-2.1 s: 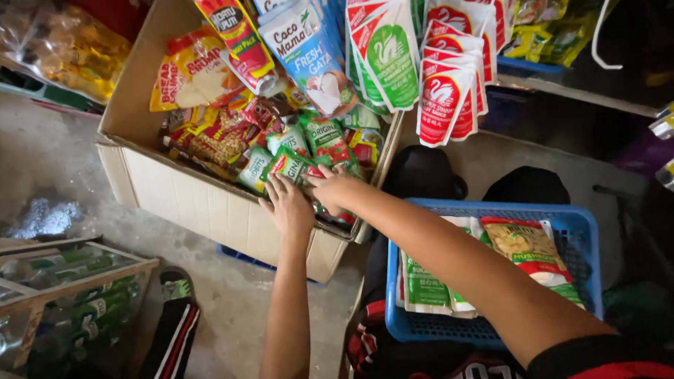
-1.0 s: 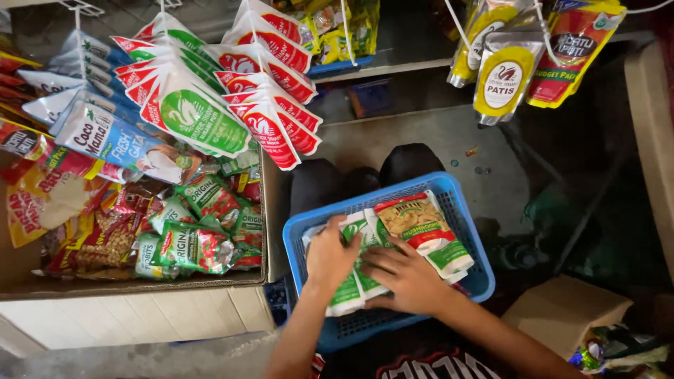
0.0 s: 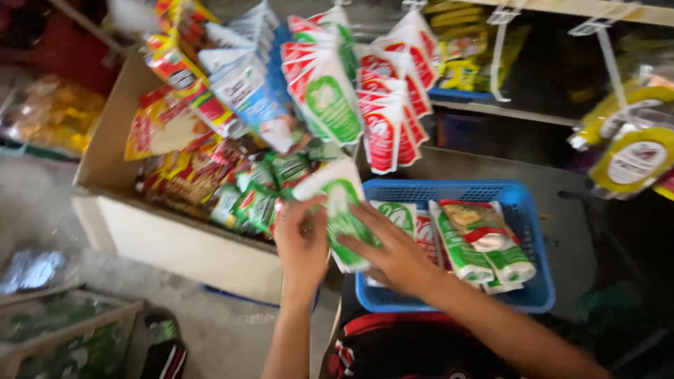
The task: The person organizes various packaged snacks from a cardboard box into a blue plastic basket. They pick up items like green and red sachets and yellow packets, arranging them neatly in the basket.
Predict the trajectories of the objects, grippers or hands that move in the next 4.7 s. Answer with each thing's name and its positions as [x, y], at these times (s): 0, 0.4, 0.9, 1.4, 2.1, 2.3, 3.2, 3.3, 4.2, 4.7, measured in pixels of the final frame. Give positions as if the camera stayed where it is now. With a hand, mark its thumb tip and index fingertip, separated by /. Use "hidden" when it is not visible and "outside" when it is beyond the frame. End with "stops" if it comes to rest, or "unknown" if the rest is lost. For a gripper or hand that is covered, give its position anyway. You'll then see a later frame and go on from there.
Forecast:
green and white vinegar pouch: [342, 216] [294, 206] [320, 205] [318, 218] stops
Jolly mushroom pouch: [476, 225] [476, 225] [476, 225] [472, 220] [412, 203] [330, 187] [295, 189] [299, 186] [304, 171] [304, 171]
left hand: [321, 211]/[322, 200] [300, 218]/[285, 198] [310, 210]/[301, 192] [463, 231]/[459, 209] [406, 213]/[402, 190] [331, 204]/[318, 180] [296, 208]/[282, 185] [305, 203]/[296, 177] [399, 229]/[395, 205] [387, 225]/[374, 206]
right hand: [365, 266]/[340, 236] [319, 248]/[307, 238] [320, 263]/[319, 249] [471, 237]/[469, 211] [414, 241]/[421, 208] [351, 235]/[341, 196] [316, 233]/[305, 212] [311, 229]/[305, 212] [410, 239]/[417, 218] [414, 227]/[410, 176]

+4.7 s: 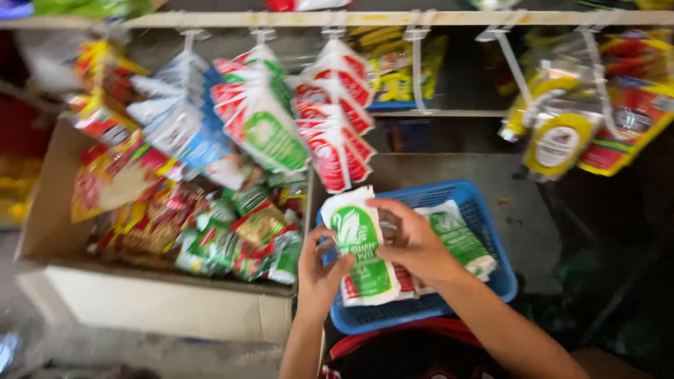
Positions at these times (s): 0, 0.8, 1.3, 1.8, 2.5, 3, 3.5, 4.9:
green and white vinegar pouch: [359, 244] [202, 252] stops
green and white vinegar pouch: [459, 239] [459, 239] [459, 239] [429, 236] [408, 223] [282, 220] [286, 200] [291, 203]
left hand: [351, 258]/[335, 240] [228, 272]/[199, 263] [241, 251]/[226, 235] [424, 262]/[414, 239] [408, 230]/[407, 217] [281, 225]/[279, 212] [288, 216]/[283, 197] [430, 251]/[416, 228]
right hand: [376, 257]/[364, 207] [252, 273]/[220, 267] [262, 275]/[235, 256] [418, 240]/[422, 215] [419, 236]/[423, 205] [287, 253]/[295, 209] [291, 254]/[292, 239] [425, 249]/[442, 221]

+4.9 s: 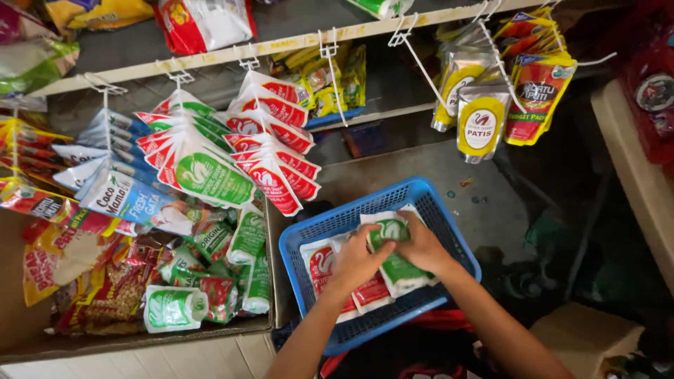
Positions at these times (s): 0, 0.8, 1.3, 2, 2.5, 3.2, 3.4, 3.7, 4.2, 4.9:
green and white vinegar pouch: [394, 248] [239, 257] [244, 239] [246, 226] stops
green and white vinegar pouch: [407, 238] [407, 238] [407, 238] [407, 238] [400, 226] [387, 245] [351, 251] [241, 264] [224, 243] [226, 233]
left hand: [393, 244]/[377, 224] [239, 267]/[210, 247] [250, 262]/[234, 241] [303, 224]/[299, 214] [393, 237]/[388, 224] [390, 256]/[369, 226] [374, 268]/[339, 225] [245, 259]/[212, 238] [232, 255]/[223, 242] [295, 245]/[291, 231]
right hand: [391, 242]/[403, 210] [246, 258]/[233, 225] [267, 273]/[265, 264] [313, 228]/[308, 209] [393, 239]/[405, 211] [382, 235]/[383, 211] [352, 236]/[352, 216] [264, 261]/[254, 238] [263, 278]/[256, 270] [295, 284]/[278, 247]

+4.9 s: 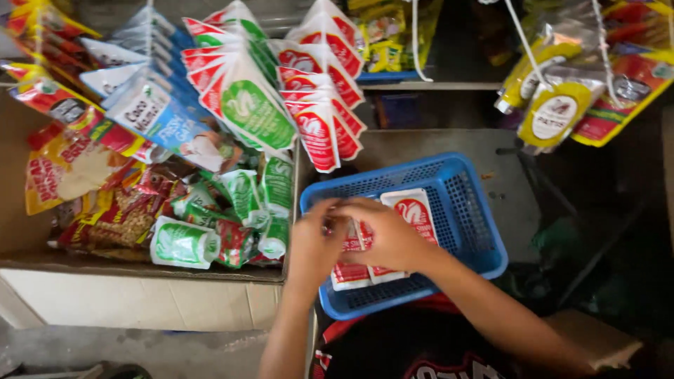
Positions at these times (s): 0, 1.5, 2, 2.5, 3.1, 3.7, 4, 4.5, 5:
red and white soy sauce pouch: [412, 218] [267, 224] [230, 206] [229, 197] stops
red and white soy sauce pouch: [377, 247] [377, 247] [377, 247] [377, 247] [404, 231] [426, 234] [372, 223] [234, 239] [237, 231]
left hand: [341, 218]/[338, 203] [272, 242]/[254, 219] [255, 238]/[233, 217] [256, 225]/[254, 211] [427, 246]/[397, 221] [438, 246]/[409, 222] [375, 236]/[346, 207] [246, 258]/[207, 235] [262, 254]/[230, 235]
right hand: [342, 260]/[329, 218] [288, 233]/[274, 203] [265, 245]/[241, 216] [269, 236]/[249, 208] [415, 233]/[414, 221] [433, 237]/[432, 195] [384, 225]/[379, 187] [255, 255]/[231, 232] [256, 246]/[239, 233]

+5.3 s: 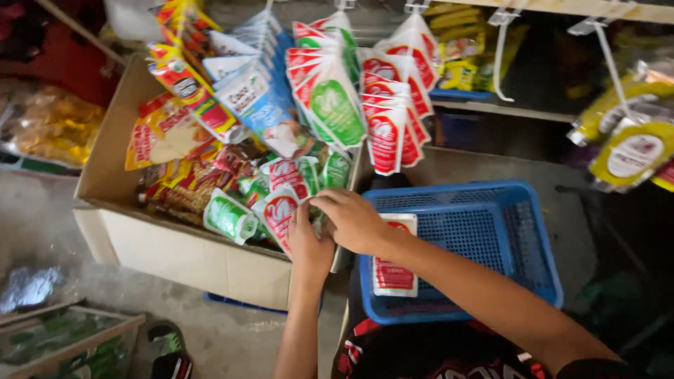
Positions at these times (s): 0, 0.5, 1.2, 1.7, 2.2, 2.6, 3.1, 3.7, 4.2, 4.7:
red and white soy sauce pouch: [395, 256] [407, 254] [427, 259] [320, 208] [258, 221] [262, 225] [293, 221] stops
yellow and silver patis pouch: [635, 154] [635, 154] [635, 154] [635, 154] [635, 154] [635, 154] [635, 154] [635, 154] [647, 153] outside
left hand: [327, 224]/[309, 201] [412, 250]/[401, 239] [426, 245]/[411, 211] [342, 235]/[288, 185] [284, 234]/[243, 229] [285, 235]/[245, 225] [414, 206]/[401, 182] [579, 213]/[574, 194] [626, 188]/[613, 147] [671, 222]/[672, 191]
right hand: [329, 224]/[312, 202] [421, 243]/[427, 221] [430, 235]/[427, 236] [341, 187]/[343, 156] [281, 243]/[265, 231] [290, 247]/[269, 228] [449, 194]/[449, 172] [610, 221]/[619, 211] [652, 180]/[663, 177] outside

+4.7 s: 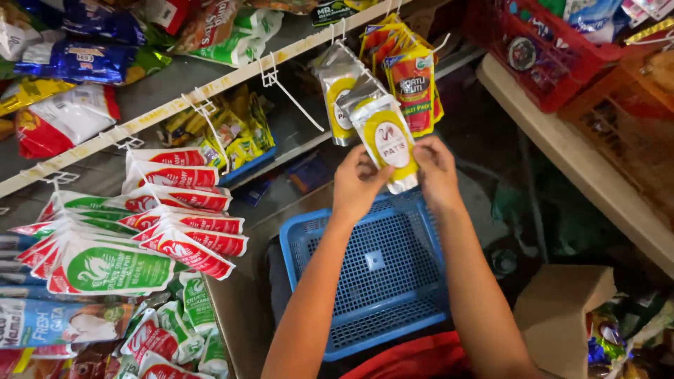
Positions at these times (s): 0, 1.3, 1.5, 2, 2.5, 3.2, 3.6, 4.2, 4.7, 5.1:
yellow and silver patis pouch: [390, 144] [314, 306] [303, 311] [272, 277] [272, 277] [272, 277] [272, 277] [272, 277] [272, 277] hidden
yellow and silver patis pouch: hidden [362, 110] [362, 110] [362, 110] [362, 110] [393, 149] [345, 227] [313, 274] [335, 273] [335, 273]
yellow and silver patis pouch: hidden hidden hidden hidden hidden [356, 110] [356, 110] [356, 110] [356, 110] [375, 117]
left hand: [391, 167]/[377, 145] [281, 306]/[278, 277] [269, 311]/[271, 277] [251, 301]/[216, 272] [335, 187]/[329, 171] [378, 151]/[369, 145] [325, 222]/[305, 194] [309, 296]/[297, 269] [336, 252]/[325, 225] [372, 141]/[343, 112]
right hand: [414, 149]/[413, 146] [337, 309]/[325, 301] [321, 312]/[311, 302] [339, 351]/[314, 315] [392, 142]/[393, 125] [405, 130]/[404, 128] [357, 209]/[362, 190] [327, 297]/[318, 261] [341, 236]/[338, 211] [385, 114]/[400, 84]

